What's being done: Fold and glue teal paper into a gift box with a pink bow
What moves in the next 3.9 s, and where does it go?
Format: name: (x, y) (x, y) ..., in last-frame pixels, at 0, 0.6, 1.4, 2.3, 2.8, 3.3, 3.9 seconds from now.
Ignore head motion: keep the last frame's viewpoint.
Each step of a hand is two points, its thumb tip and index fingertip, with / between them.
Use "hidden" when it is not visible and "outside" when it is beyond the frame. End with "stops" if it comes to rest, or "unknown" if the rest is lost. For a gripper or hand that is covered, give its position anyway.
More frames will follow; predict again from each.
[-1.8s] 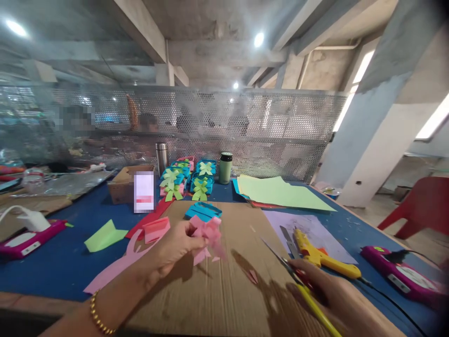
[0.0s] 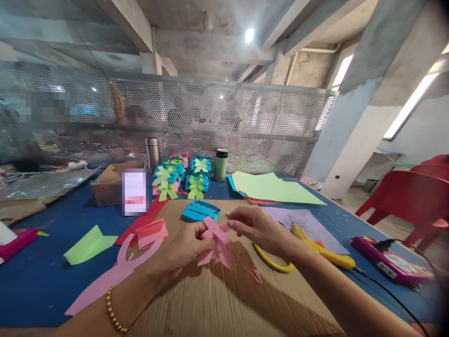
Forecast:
pink paper bow: (216, 240) (215, 237) (215, 241) (212, 238) (209, 229) (210, 230) (213, 231)
yellow hot glue gun: (314, 247) (314, 247) (314, 247) (325, 245) (311, 237) (270, 252) (249, 242)
left hand: (220, 244)/(221, 240) (218, 239)/(218, 236) (225, 239)/(223, 231) (222, 235)/(214, 222) (219, 226)/(214, 221) (219, 231)/(214, 225) (224, 238)/(222, 227)
right hand: (229, 221)/(231, 230) (222, 232)/(227, 235) (267, 228)/(271, 236) (325, 247)/(319, 248) (298, 249)/(286, 235) (265, 277)/(254, 264) (251, 265)/(248, 259)

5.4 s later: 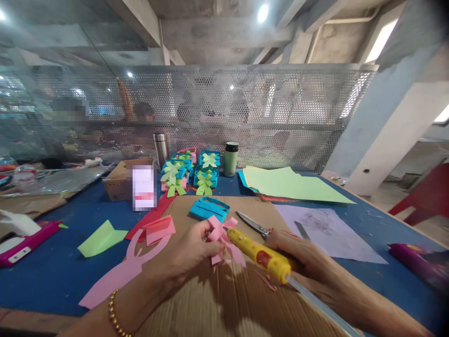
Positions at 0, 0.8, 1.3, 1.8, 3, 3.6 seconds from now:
left hand: (232, 247)/(233, 227) (233, 246)/(232, 229) (236, 246)/(233, 234) (229, 246)/(227, 235) (230, 240)/(228, 223) (231, 237)/(230, 220)
right hand: (269, 268)/(269, 270) (268, 270)/(266, 269) (269, 268)/(270, 271) (271, 268)/(272, 271) (275, 275)/(278, 277) (271, 273)/(272, 273)

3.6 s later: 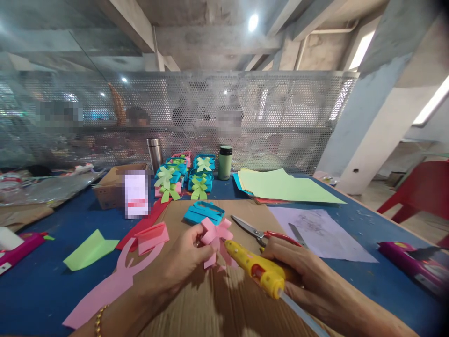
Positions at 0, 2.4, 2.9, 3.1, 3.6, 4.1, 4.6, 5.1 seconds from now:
pink paper bow: (217, 238) (183, 268) stops
yellow hot glue gun: (259, 268) (268, 211) (266, 216) (263, 217) (261, 220) (258, 223) (256, 226) (256, 227)
teal paper gift box: (203, 213) (203, 213) (208, 216) (209, 218) (213, 222) (213, 227) stops
left hand: (224, 243)/(223, 225) (190, 213)/(189, 204) (195, 224)/(198, 210) (195, 227)/(200, 206) (202, 233)/(205, 210) (203, 236)/(211, 219) (206, 236)/(215, 213) (206, 239)/(215, 219)
right hand: (264, 278)/(266, 278) (273, 224)/(271, 232) (269, 229)/(266, 234) (266, 230)/(265, 235) (262, 235)/(262, 238) (261, 237)/(264, 241) (258, 239)/(266, 245) (258, 243)/(264, 245)

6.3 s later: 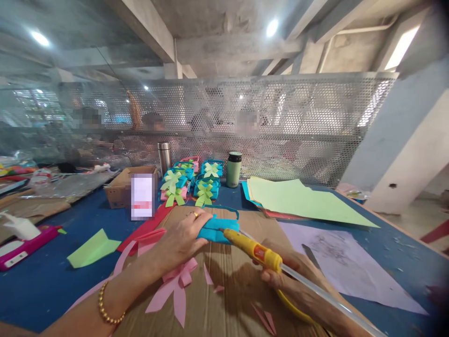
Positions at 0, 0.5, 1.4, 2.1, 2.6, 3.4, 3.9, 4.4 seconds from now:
yellow hot glue gun: (256, 251) (257, 257) (252, 260) (253, 259) (252, 258) (252, 258) (255, 264) (353, 264)
left hand: (205, 238)/(216, 219) (203, 237)/(214, 222) (205, 242)/(220, 226) (206, 242)/(221, 225) (208, 243)/(221, 227) (206, 243)/(219, 224) (206, 237)/(215, 221) (202, 234)/(213, 219)
right hand: (259, 272)/(264, 275) (258, 278)/(260, 276) (254, 277)/(258, 275) (254, 274)/(262, 276) (254, 272)/(268, 278) (254, 272)/(266, 278) (262, 280)/(257, 270) (361, 273)/(347, 259)

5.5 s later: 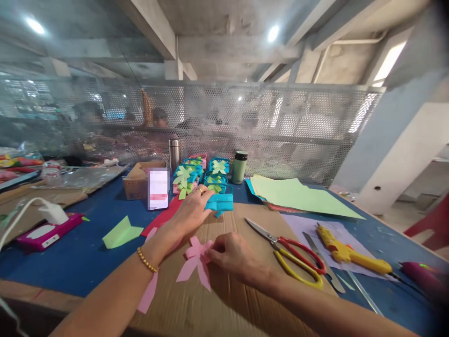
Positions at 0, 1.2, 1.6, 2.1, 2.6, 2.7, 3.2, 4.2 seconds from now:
pink paper bow: (196, 258) (241, 230) stops
teal paper gift box: (219, 202) (238, 221) stops
left hand: (209, 205)/(216, 195) (233, 228)/(238, 202) (228, 230)/(240, 203) stops
right hand: (212, 253)/(215, 260) (252, 232)/(255, 242) (250, 229)/(254, 243) stops

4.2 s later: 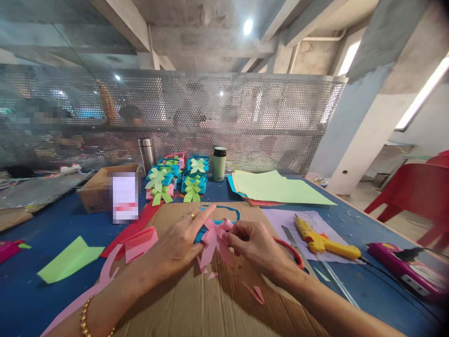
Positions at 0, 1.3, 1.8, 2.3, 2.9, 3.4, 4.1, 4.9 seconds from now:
right hand: (223, 231)/(230, 247) (224, 231)/(230, 247) (224, 231)/(230, 246) (224, 231)/(230, 246) (228, 221)/(235, 241) (227, 240)/(218, 233) (224, 243)/(221, 242) (224, 244)/(220, 240)

